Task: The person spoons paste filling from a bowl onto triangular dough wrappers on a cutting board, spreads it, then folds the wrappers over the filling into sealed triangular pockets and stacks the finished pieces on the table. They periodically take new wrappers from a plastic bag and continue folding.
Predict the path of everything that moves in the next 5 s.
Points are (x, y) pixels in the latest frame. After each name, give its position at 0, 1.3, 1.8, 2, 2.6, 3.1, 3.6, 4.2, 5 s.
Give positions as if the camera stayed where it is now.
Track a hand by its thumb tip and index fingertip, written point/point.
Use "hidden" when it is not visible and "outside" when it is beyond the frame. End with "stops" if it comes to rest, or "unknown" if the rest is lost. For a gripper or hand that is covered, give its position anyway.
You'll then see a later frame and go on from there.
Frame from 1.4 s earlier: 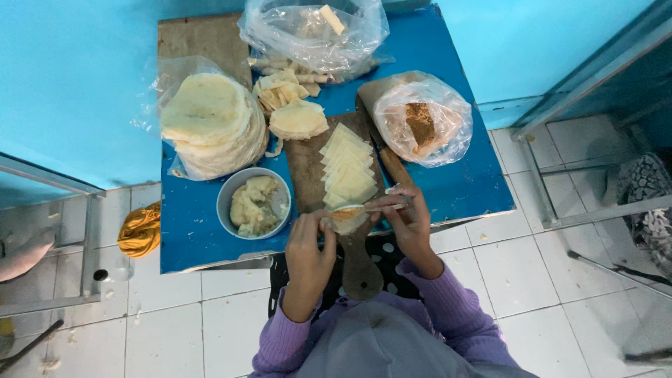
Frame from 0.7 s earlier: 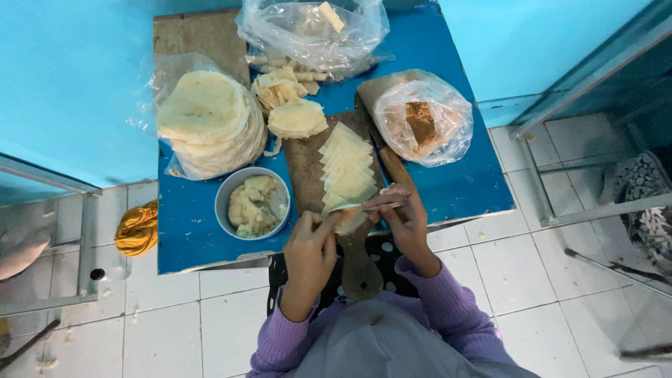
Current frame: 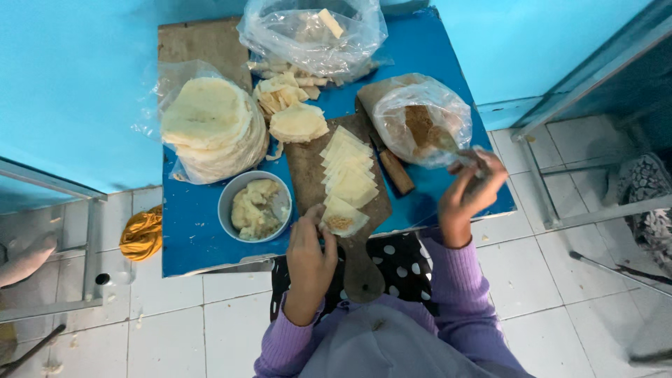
small plastic spoon: (454, 150) (433, 145) stops
triangular dough wrapper: (342, 218) (344, 218) (345, 222) (345, 220) (341, 217) (339, 211) (336, 206) (332, 199) (378, 180)
left hand: (325, 226)/(320, 208) (341, 230)/(340, 219) (346, 240)/(341, 224) (343, 229)/(342, 221) (339, 232)/(336, 220) (333, 220)/(338, 214) (333, 216)/(332, 209) (328, 213)/(322, 191) (350, 216)/(327, 186)
right hand: (469, 155)/(479, 146) (351, 233)/(353, 210) (354, 229)/(350, 201) (355, 235)/(353, 205) (350, 228)/(338, 207) (349, 214)/(333, 191) (345, 213)/(335, 190) (341, 204)/(329, 178) (368, 197)/(353, 144)

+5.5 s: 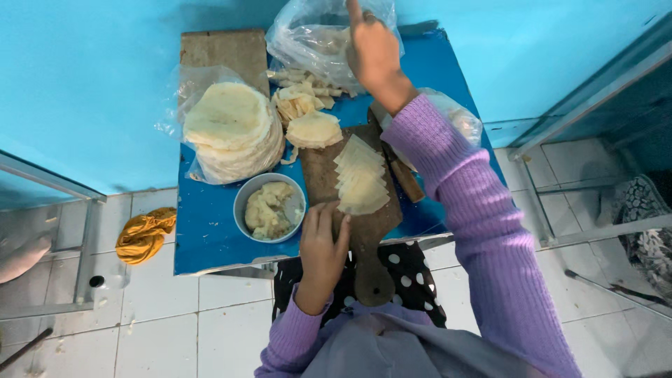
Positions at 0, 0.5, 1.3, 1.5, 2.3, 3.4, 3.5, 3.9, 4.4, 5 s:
small plastic spoon: hidden hidden (443, 154) (445, 156) (400, 202) (448, 157) (441, 156) stops
triangular dough wrapper: (363, 200) (363, 200) (365, 208) (357, 219) (354, 222) stops
left hand: (347, 217)/(336, 202) (350, 214)/(338, 201) (349, 215)/(342, 208) (339, 228)/(334, 217) (337, 232)/(332, 217) (341, 232)/(334, 222) (341, 233)/(336, 225) (340, 236)/(336, 222) (346, 240)/(349, 230) (349, 242)/(350, 232)
right hand: (356, 42)/outside (391, 30)/(394, 14) (443, 157)/(449, 144) (450, 155)/(458, 145) (430, 199)/(430, 185) (439, 169)/(462, 155) (424, 190)/(441, 176) (373, 225)/(383, 196) (368, 236)/(388, 206) (364, 251)/(367, 224)

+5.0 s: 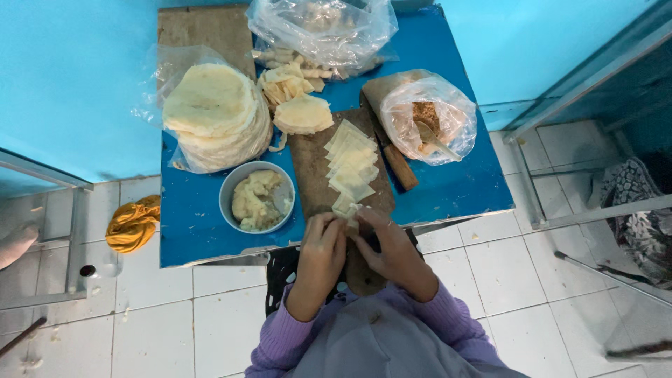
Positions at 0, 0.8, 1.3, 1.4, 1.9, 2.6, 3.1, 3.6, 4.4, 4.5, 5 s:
triangular dough wrapper: (348, 213) (345, 213) (344, 212) (344, 211) (343, 207) (339, 198) (337, 194) (353, 185) (381, 131) (380, 20) hidden
left hand: (342, 230)/(342, 220) (340, 228)/(343, 221) (343, 227)/(340, 221) (342, 225)/(340, 219) (337, 214)/(337, 213) (335, 206)/(333, 197) (330, 203)/(329, 185) (348, 200)/(338, 177) (335, 206)/(323, 193) (334, 205)/(323, 197) (344, 195)/(334, 195)
right hand: (357, 238)/(360, 211) (357, 226)/(355, 196) (355, 226)/(351, 196) (354, 221)/(351, 187) (351, 219)/(345, 187) (348, 207)/(341, 184) (345, 200)/(335, 175) (362, 186)/(378, 145) (394, 138)/(374, 80) (396, 63)/outside (440, 143)/(454, 116)

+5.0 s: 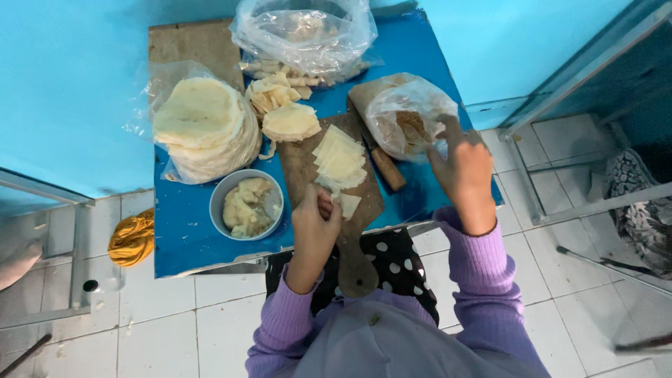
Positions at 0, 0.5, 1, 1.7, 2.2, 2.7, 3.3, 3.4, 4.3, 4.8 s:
small plastic spoon: (428, 142) (423, 145) (425, 143) (428, 137) (381, 194) (356, 213) (421, 142) stops
left hand: (338, 199)/(328, 200) (338, 198)/(331, 195) (337, 193)/(329, 184) (327, 221)/(320, 209) (320, 223)/(314, 211) (322, 218)/(316, 209) (330, 219)/(332, 210) (332, 218)/(332, 212) stops
right hand: (429, 144)/(441, 116) (421, 144)/(433, 129) (434, 141)/(447, 129) (447, 138)/(461, 130) (406, 192)/(416, 178) (378, 219)/(384, 214) (407, 176)/(416, 160) (370, 209)/(379, 186) (356, 230)/(353, 198) (351, 223)/(344, 191)

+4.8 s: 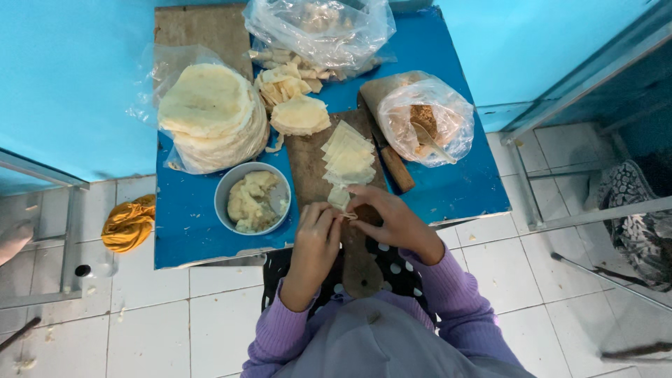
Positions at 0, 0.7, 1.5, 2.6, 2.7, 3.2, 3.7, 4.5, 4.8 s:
triangular dough wrapper: (340, 203) (338, 203) (337, 198) (345, 189) (350, 196) (380, 187) outside stops
triangular dough wrapper: hidden hidden hidden hidden hidden (352, 167) (352, 167) (353, 170) (341, 194)
left hand: (339, 219)/(337, 214) (339, 221)/(339, 210) (331, 207)/(334, 199) (349, 205)/(334, 178) (352, 206)/(336, 178) (329, 186)/(329, 173) (338, 178)/(327, 170) (345, 173)/(332, 158) (328, 200)/(315, 181)
right hand: (354, 221)/(349, 188) (350, 216)/(342, 189) (344, 206)/(335, 181) (358, 197)/(361, 159) (361, 204)/(360, 164) (383, 187)/(366, 149) (434, 124)/(444, 109) (434, 144)/(442, 134) (457, 144)/(471, 136)

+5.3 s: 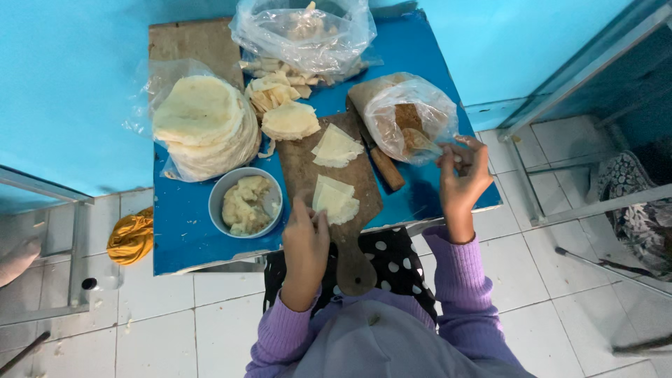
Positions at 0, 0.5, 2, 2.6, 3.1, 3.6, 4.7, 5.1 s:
left hand: (324, 212)/(307, 193) (319, 216)/(308, 197) (332, 215)/(325, 198) (332, 221)/(332, 209) (332, 220)/(331, 208) (339, 226)/(333, 214) (333, 219)/(331, 212) (328, 212)/(329, 206)
right hand: (448, 147)/(459, 139) (457, 149)/(469, 140) (435, 153)/(457, 133) (354, 212)/(366, 178) (341, 220)/(347, 200) (350, 225)/(347, 204) (343, 211)/(342, 188) (343, 205)/(337, 187)

